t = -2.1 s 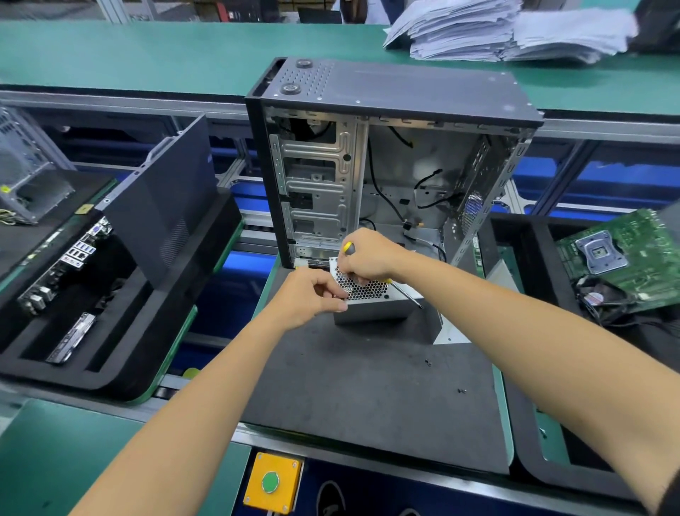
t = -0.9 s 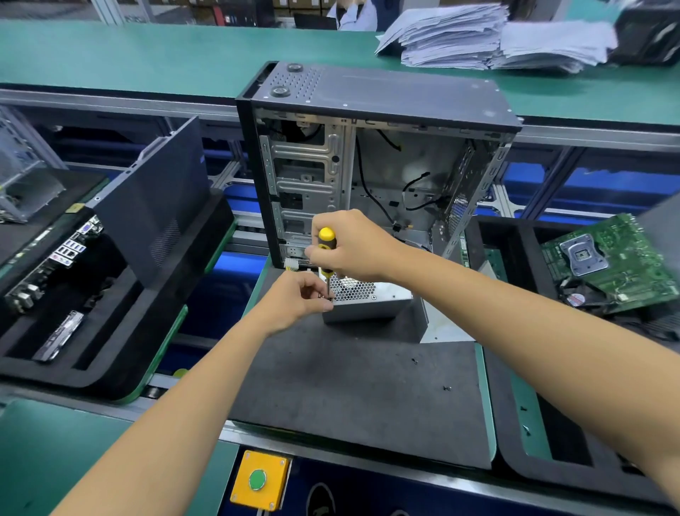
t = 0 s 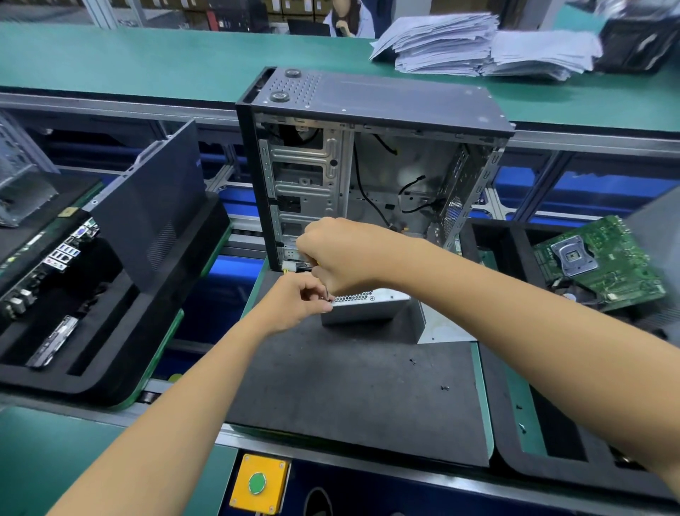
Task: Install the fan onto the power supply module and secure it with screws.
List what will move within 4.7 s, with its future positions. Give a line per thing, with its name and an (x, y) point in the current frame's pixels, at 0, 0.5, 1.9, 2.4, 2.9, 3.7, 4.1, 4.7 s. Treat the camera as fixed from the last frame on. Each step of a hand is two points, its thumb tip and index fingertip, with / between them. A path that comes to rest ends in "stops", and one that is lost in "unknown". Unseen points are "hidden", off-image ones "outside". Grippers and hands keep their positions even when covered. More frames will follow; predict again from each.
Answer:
right hand: (323, 265)/(325, 262) (324, 273)/(321, 264) (326, 271)/(323, 267) (338, 267)/(335, 266) (335, 279)/(320, 269) (326, 269)/(333, 265) (332, 267)/(315, 260) (335, 263)/(326, 260)

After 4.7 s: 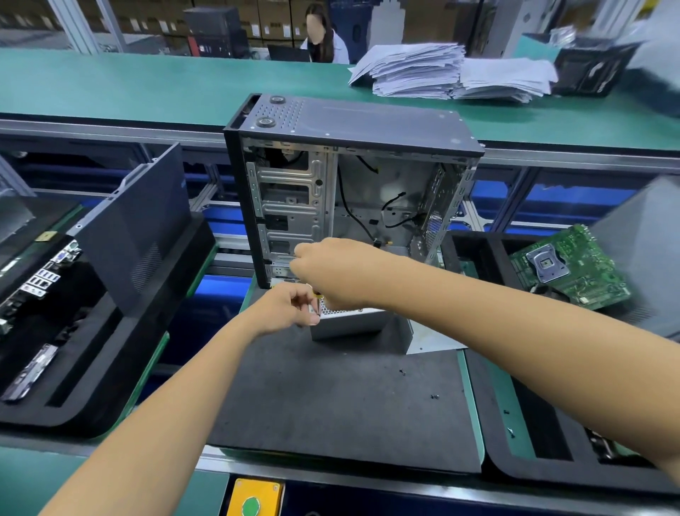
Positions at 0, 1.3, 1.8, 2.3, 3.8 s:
yellow and black screwdriver: (320, 299) hidden (356, 253) (361, 266) (396, 273)
power supply module with fan: (351, 320) (352, 318) (351, 302) (352, 301) (340, 340)
left hand: (315, 321)/(312, 315) (311, 320)/(314, 315) (320, 315)/(306, 300) (317, 312)/(312, 271) (335, 303)/(332, 308)
right hand: (324, 278)/(315, 276) (306, 287)/(309, 275) (338, 230)/(360, 228) (361, 287)/(358, 269) (401, 286)/(409, 289)

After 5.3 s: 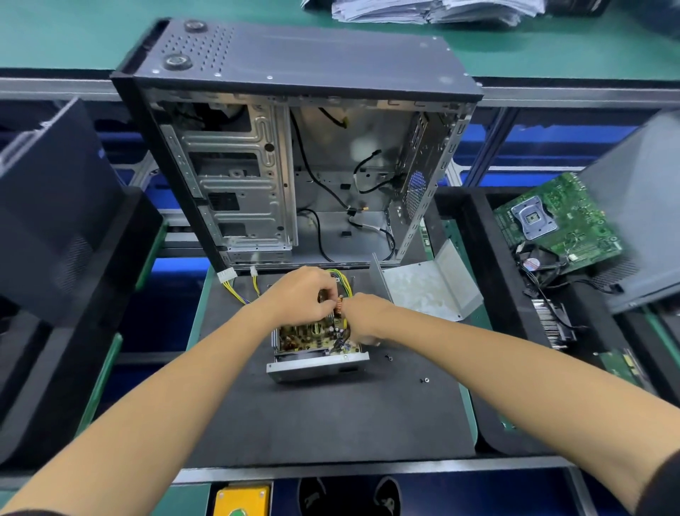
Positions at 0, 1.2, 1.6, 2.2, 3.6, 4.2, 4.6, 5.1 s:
left hand: (333, 300)/(332, 304) (331, 338)/(331, 337) (332, 323)/(336, 326) (327, 314)/(330, 315) (335, 342)/(348, 343) (324, 312)/(327, 313) (323, 318)/(329, 318) (322, 312)/(327, 312)
right hand: (373, 333)/(360, 322) (369, 326)/(363, 323) (347, 344)/(351, 335) (348, 345)/(347, 341) (353, 343)/(361, 337) (351, 336)/(365, 330) (355, 328)/(358, 323) (366, 326)/(366, 326)

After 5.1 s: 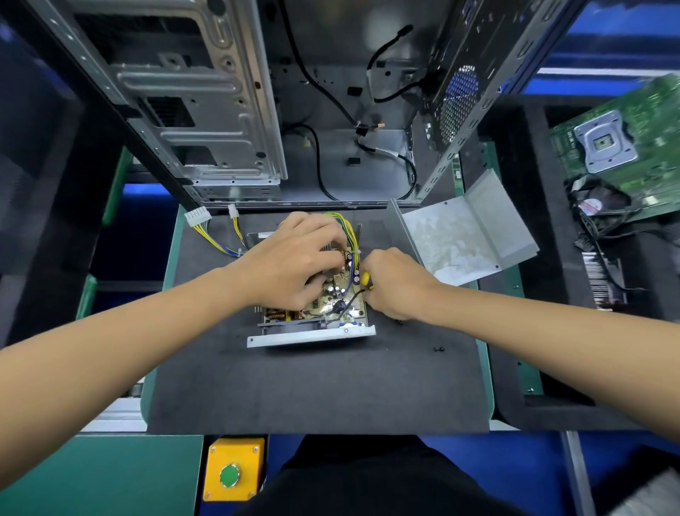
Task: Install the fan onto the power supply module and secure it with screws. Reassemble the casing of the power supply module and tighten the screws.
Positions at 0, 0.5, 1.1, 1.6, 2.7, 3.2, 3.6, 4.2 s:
yellow and black screwdriver: (365, 279) (363, 289) (361, 287) (362, 293) (364, 293) (403, 310) (389, 322) (412, 287)
left hand: (319, 271)/(326, 270) (317, 271)/(326, 270) (318, 271)/(327, 269) (319, 272)/(327, 270) (320, 274)/(328, 270) (319, 272)/(329, 269) (319, 273)/(329, 269) (330, 262)/(332, 262)
right hand: (374, 286)/(375, 286) (355, 299)/(353, 297) (357, 298)/(356, 300) (352, 302)/(342, 303) (362, 301)/(358, 314) (347, 313)/(351, 304) (355, 303)/(355, 295) (361, 270)/(363, 284)

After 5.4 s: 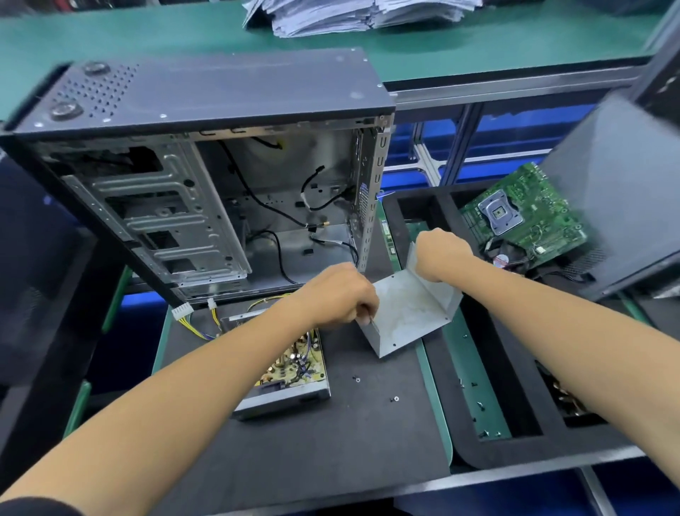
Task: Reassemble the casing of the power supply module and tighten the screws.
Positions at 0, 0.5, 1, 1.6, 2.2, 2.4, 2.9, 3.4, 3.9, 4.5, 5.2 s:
yellow and black screwdriver: hidden (469, 265) (408, 280) (351, 298) (349, 331) (360, 336) (362, 348) (364, 358) (363, 355) (366, 351) (362, 350)
power supply module with fan: (285, 367) (285, 367) (285, 367) (285, 367) (285, 367) (285, 367) (285, 367) (285, 367) (285, 367) (276, 402) (276, 402)
grey metal power supply cover: (409, 303) (389, 306) (299, 317) (228, 299) (230, 321) (243, 333) (248, 348) (252, 360) (258, 358) (262, 362) (265, 360)
left hand: (354, 303)/(369, 315) (344, 272)/(351, 276) (249, 263)/(240, 268) (191, 294)/(198, 289) (206, 302)/(225, 309) (220, 312)/(235, 323) (223, 328)/(236, 337) (229, 342)/(245, 351) (233, 338)/(248, 350) (239, 342)/(247, 352) (247, 331)/(255, 347)
right hand: (436, 258)/(433, 262) (421, 278)/(428, 271) (334, 228)/(349, 275) (255, 273)/(277, 291) (255, 293)/(286, 313) (269, 305)/(299, 328) (276, 322)/(298, 351) (280, 331)/(301, 355) (283, 331)/(305, 349) (289, 335)/(313, 349) (293, 326)/(311, 343)

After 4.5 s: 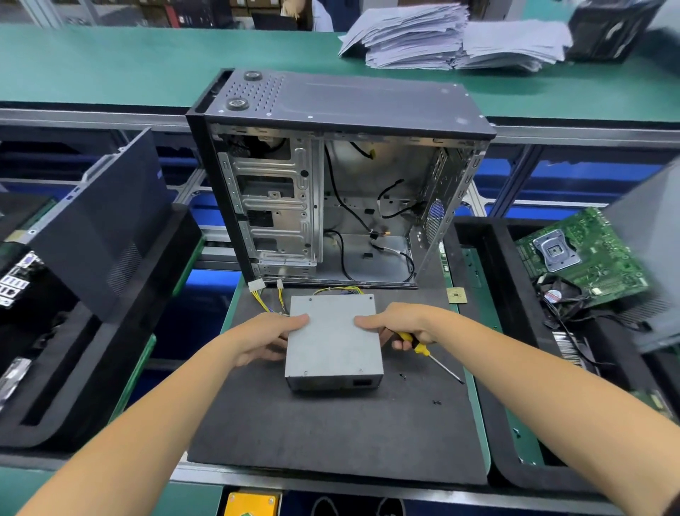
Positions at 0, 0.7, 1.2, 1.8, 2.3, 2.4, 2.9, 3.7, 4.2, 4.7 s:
yellow and black screwdriver: (421, 348) (416, 348) (425, 349) (391, 309) hidden hidden hidden hidden hidden hidden
left hand: (307, 319)/(309, 330) (315, 310)/(316, 328) (317, 310)/(313, 339) (316, 308)/(317, 333) (326, 310)/(330, 320) (328, 307)/(330, 317) (323, 304)/(311, 317) (310, 298)/(318, 318) (307, 293)/(296, 318) (311, 291)/(311, 315)
right hand: (353, 320)/(369, 339) (356, 314)/(368, 333) (356, 319)/(380, 341) (395, 310)/(392, 307) (348, 308)/(355, 316) (350, 308)/(354, 313) (352, 310)/(354, 317) (344, 307)/(352, 321) (356, 316)/(356, 324) (354, 309)/(357, 328)

